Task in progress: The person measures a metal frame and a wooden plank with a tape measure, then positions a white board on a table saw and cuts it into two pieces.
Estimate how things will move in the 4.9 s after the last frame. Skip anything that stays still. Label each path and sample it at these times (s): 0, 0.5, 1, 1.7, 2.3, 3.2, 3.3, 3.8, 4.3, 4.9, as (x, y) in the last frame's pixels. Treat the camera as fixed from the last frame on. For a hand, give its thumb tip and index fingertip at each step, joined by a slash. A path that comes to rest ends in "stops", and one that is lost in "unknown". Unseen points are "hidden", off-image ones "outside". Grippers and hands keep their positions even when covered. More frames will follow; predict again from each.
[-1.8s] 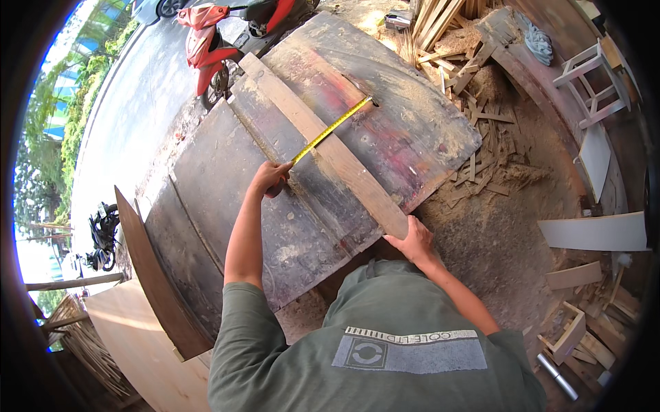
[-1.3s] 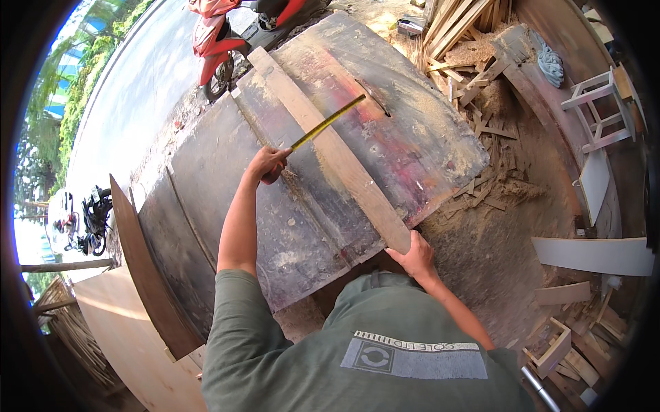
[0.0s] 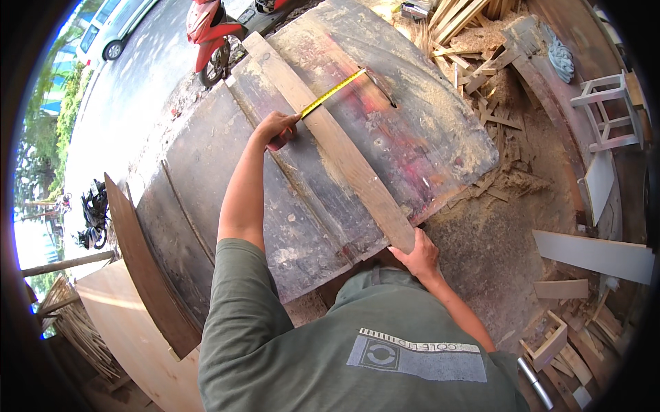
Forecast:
orange and black tape measure: (278, 139) (255, 168) (238, 193) stops
long wooden plank: (330, 137) (340, 150) stops
left hand: (300, 116)/(293, 132) (259, 133)/(254, 141) (345, 127)/(312, 116) (344, 137)/(318, 122) (343, 135)/(316, 120) (293, 282)/(273, 278) (308, 294)/(288, 291) (331, 278)/(339, 271) (357, 219)/(366, 214) (363, 238)/(359, 229)
right hand: (392, 250)/(415, 232) (422, 254)/(436, 239) (440, 252)/(427, 257) (439, 236)/(423, 225) (429, 227)/(420, 222) (396, 172)/(385, 142) (423, 129)/(420, 103) (510, 184)/(524, 175) (456, 290)/(457, 293) (434, 319)/(439, 316)

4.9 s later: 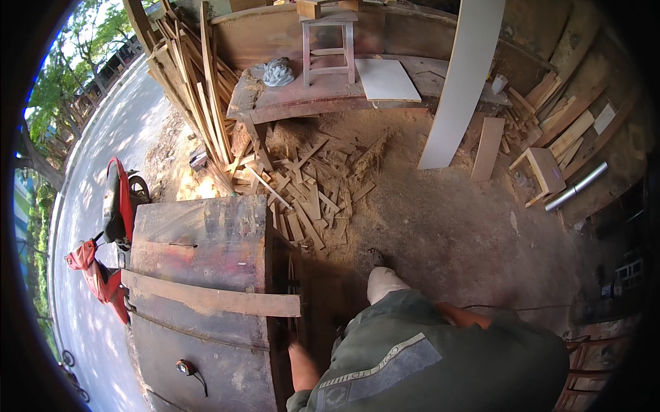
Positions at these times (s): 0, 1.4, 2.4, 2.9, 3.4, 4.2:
white laminated board: (387, 80) (390, 76) (336, 176) (285, 225) (273, 245) (253, 245)
left hand: (297, 328)/(291, 326) (347, 243)/(346, 246) (332, 234)/(347, 233) (320, 270)/(333, 273) (310, 289)/(319, 285) (317, 290)/(317, 307)
right hand: (425, 310)/(429, 303) (408, 90)/(406, 94) (401, 160)/(392, 163) (339, 185)/(335, 191) (309, 204)/(315, 214) (287, 206)/(295, 215)

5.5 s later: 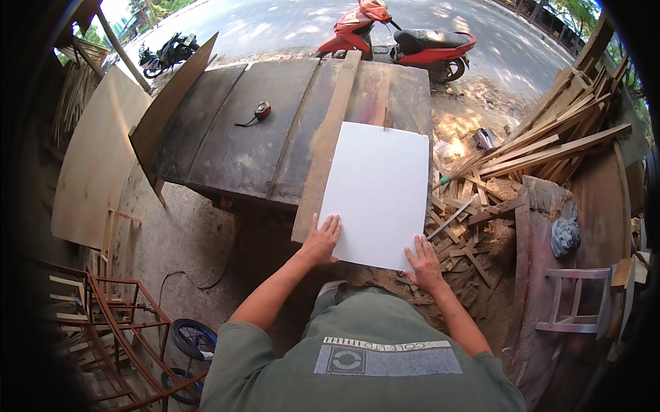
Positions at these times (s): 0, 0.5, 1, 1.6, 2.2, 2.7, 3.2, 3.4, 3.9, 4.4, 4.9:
white laminated board: (376, 194) (379, 181) (379, 165) (384, 145) (386, 128) (387, 114) (388, 104) (388, 100) (409, 90) (417, 86) (442, 175)
white laminated board: hidden hidden hidden hidden hidden hidden hidden hidden (371, 90) (375, 72) (377, 63)
left hand: (334, 259)/(339, 223) (337, 246)/(341, 209) (342, 228)/(346, 192) (348, 204)/(351, 170) (352, 182)/(354, 149) unknown
right hand: (406, 273)/(408, 249) (408, 259)/(409, 234) (412, 241)/(412, 216) (416, 217)/(416, 192) (418, 193)/(417, 170) (419, 172)/(417, 150) (421, 158)/(419, 138) (422, 154)/(419, 135) (425, 137)/(424, 119) (441, 115)/(444, 113) (453, 239)/(459, 236)

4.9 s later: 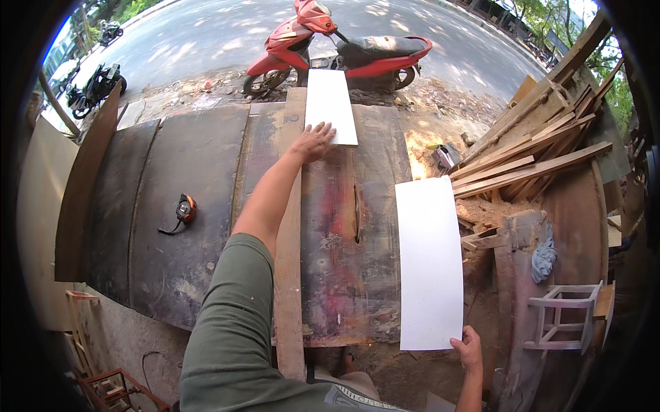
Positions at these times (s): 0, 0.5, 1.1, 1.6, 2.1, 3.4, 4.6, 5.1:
white laminated board: (430, 263) (423, 280) (425, 284) (429, 320) (402, 350) (336, 320) (333, 306) (333, 302)
white laminated board: (330, 106) (328, 99) (143, 272) (111, 345) (160, 333) (165, 305) stops
left hand: (333, 149)/(333, 129) (317, 119)/(315, 113) (147, 352)/(149, 333) (129, 377)/(128, 367) (183, 369)/(179, 358) (295, 390)/(282, 370) (331, 370)/(331, 339) unknown
right hand: (451, 341)/(455, 332) (436, 361)/(448, 358) (434, 333)/(436, 323) (436, 362)/(437, 351) (409, 393)/(411, 382) (357, 359)/(366, 339) (356, 353)/(370, 329) (365, 364)/(363, 349)

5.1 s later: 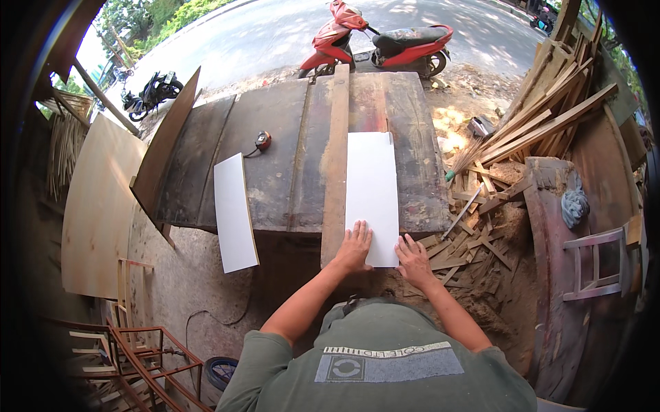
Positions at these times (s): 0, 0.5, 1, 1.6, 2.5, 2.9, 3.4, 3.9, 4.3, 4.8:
white laminated board: (372, 197) (380, 177) (380, 156) (383, 139) (387, 114) (385, 104) (382, 98) (380, 95) (376, 86) (374, 69)
right hand: (399, 267)/(398, 246) (398, 246)/(396, 225) (399, 228)/(396, 207) (402, 204)/(409, 183) (425, 205)/(442, 193) (425, 207)/(442, 193) (426, 207)/(442, 194) stops

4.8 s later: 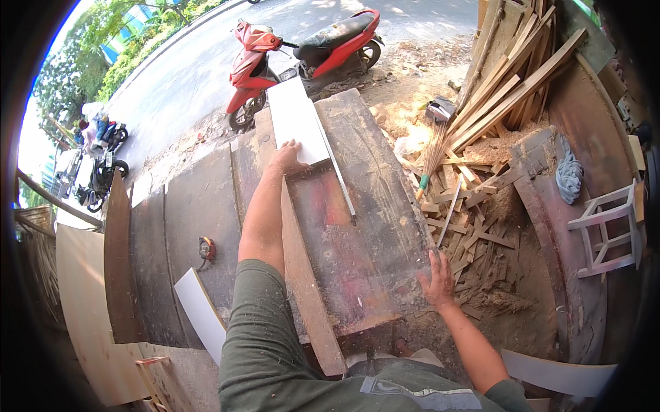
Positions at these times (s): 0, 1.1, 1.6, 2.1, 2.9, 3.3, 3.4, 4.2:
white laminated board: (297, 121) (200, 234) outside outside outside stops
left hand: (307, 169)/(299, 143) (195, 275)/(196, 268) outside (262, 406)/(255, 397) (212, 316)/(204, 306) (230, 327)/(222, 316) (232, 325)/(226, 315) (265, 391)/(274, 391)
right hand: (419, 274)/(433, 251) (413, 270)/(428, 246) (418, 259)/(429, 242) (392, 326)/(399, 312) outside (189, 391)/(179, 366) outside (381, 386)/(385, 374)

